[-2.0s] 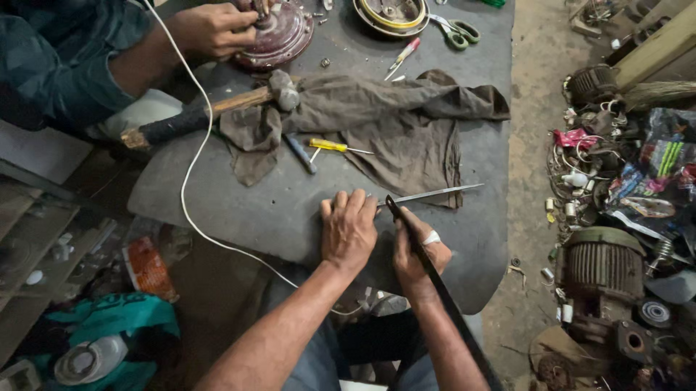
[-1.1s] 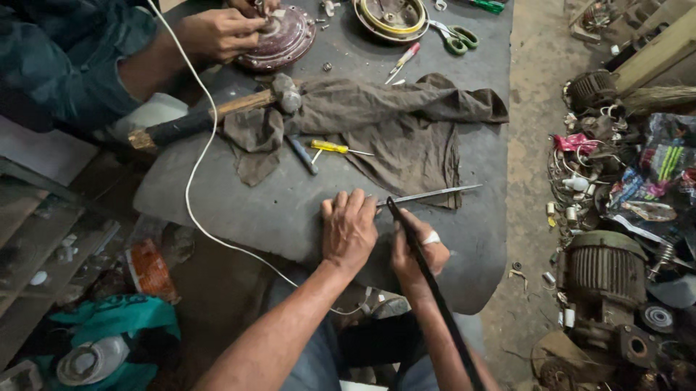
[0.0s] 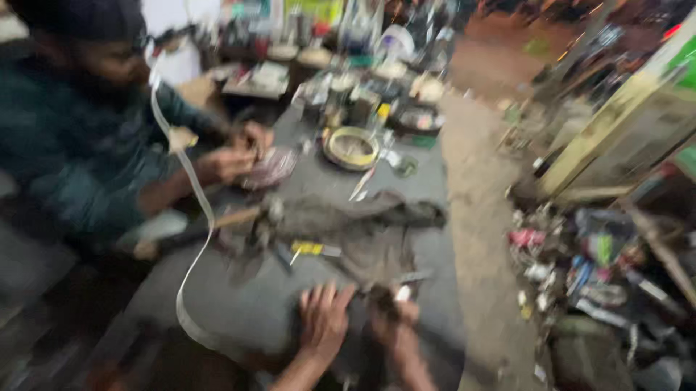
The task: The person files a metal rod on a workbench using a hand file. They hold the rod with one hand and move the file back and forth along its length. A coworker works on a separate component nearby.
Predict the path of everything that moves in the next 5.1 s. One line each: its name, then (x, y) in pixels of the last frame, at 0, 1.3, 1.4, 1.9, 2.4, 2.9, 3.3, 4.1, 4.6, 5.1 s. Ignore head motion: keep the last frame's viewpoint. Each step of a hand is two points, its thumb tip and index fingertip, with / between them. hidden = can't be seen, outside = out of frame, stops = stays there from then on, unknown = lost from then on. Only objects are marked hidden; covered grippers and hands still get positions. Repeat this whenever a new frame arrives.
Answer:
long black metal strip: (411, 342) (400, 343) (395, 343) (396, 345) (401, 341) (408, 342) (419, 363) (416, 358) (407, 366) (406, 355)
left hand: (340, 303)/(352, 284) (344, 293)/(340, 284) (347, 297)/(343, 293) (348, 303)/(345, 296) (349, 257)/(337, 243) (368, 193)/(343, 162) (341, 297)/(340, 288) (337, 292)/(341, 281) stops
right hand: (379, 299)/(386, 292) (375, 308)/(374, 297) (373, 309)/(372, 299) (372, 314)/(374, 303) (377, 309)/(378, 298) (381, 307)/(380, 296) (371, 300)/(370, 291) (367, 298)/(368, 288) stops

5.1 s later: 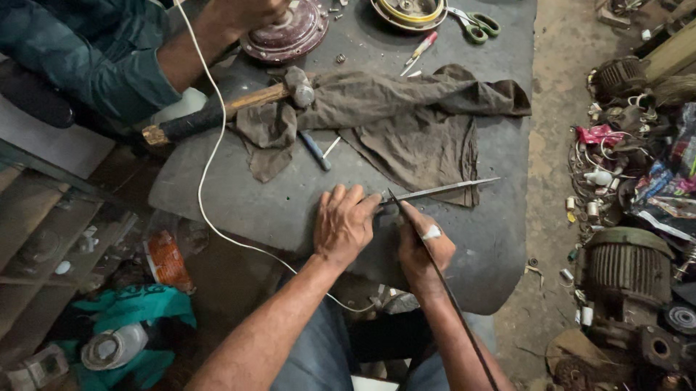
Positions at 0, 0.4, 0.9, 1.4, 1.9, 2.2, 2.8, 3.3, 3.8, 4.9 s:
silver flat hand file: (421, 193) (418, 194) (418, 194) (426, 201) (433, 205) (430, 204) (423, 193) stops
long black metal strip: (447, 290) (458, 293) (456, 291) (441, 279) (430, 278) (439, 273) (464, 296) (466, 298) (443, 291) (450, 298)
left hand: (369, 209)/(376, 196) (374, 208)/(377, 197) (370, 208)/(375, 198) (370, 216)/(379, 202) (377, 220)/(385, 208) (380, 220)/(384, 210) (378, 209)/(380, 199) stops
right hand: (406, 220)/(406, 208) (407, 220)/(410, 210) (405, 219)/(408, 211) (406, 228)/(408, 214) (410, 238)/(408, 223) (411, 233)/(414, 223) (409, 220)/(413, 211) stops

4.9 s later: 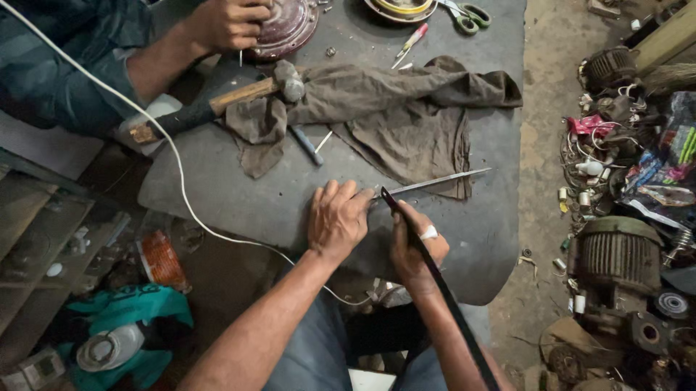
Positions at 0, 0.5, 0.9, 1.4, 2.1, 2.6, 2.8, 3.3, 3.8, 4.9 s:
long black metal strip: (443, 289) (430, 286) (440, 288) (431, 285) (427, 286) (449, 288) (439, 288) (437, 288) (451, 291) (446, 291)

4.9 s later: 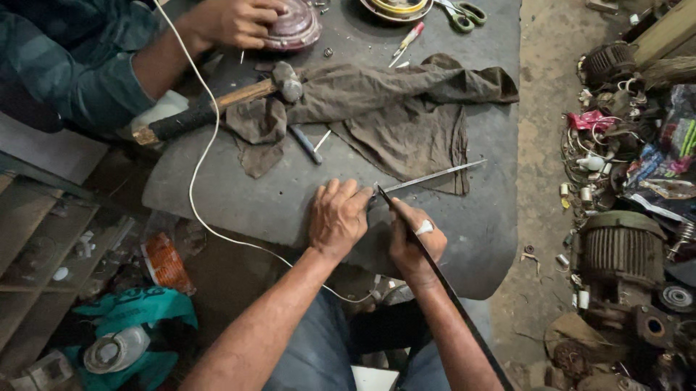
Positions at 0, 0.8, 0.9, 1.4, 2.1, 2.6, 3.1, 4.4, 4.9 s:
silver flat hand file: (412, 182) (412, 182) (410, 182) (409, 181) (409, 184) (396, 177) (368, 156) (411, 188) (403, 177)
long black metal strip: (446, 286) (448, 285) (449, 285) (446, 283) (450, 290) (477, 272) (463, 264) (618, 300) (464, 274)
left hand: (363, 202)/(370, 191) (365, 201)/(369, 191) (365, 200)/(369, 192) (360, 201)/(367, 189) (363, 200)/(366, 190) (352, 188)/(362, 178) (335, 182)/(337, 163) (368, 205)/(365, 199) (361, 195)/(360, 186)
right hand: (399, 213)/(398, 203) (399, 210)/(398, 200) (400, 211)/(401, 200) (398, 211)/(398, 201) (398, 211)/(398, 201) (429, 216)/(424, 206) (423, 219)/(423, 210) (527, 213)/(523, 182) (400, 202)/(401, 189)

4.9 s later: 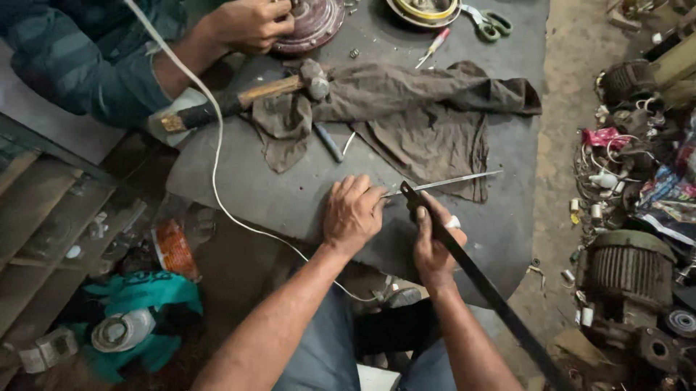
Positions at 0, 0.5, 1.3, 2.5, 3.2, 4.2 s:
long black metal strip: (485, 288) (471, 288) (470, 294) (483, 297) (465, 292) (485, 296)
left hand: (384, 201)/(383, 192) (384, 200)/(385, 191) (385, 199)/(386, 191) (385, 203)/(397, 198) (376, 207)/(381, 211) (376, 209)/(379, 210)

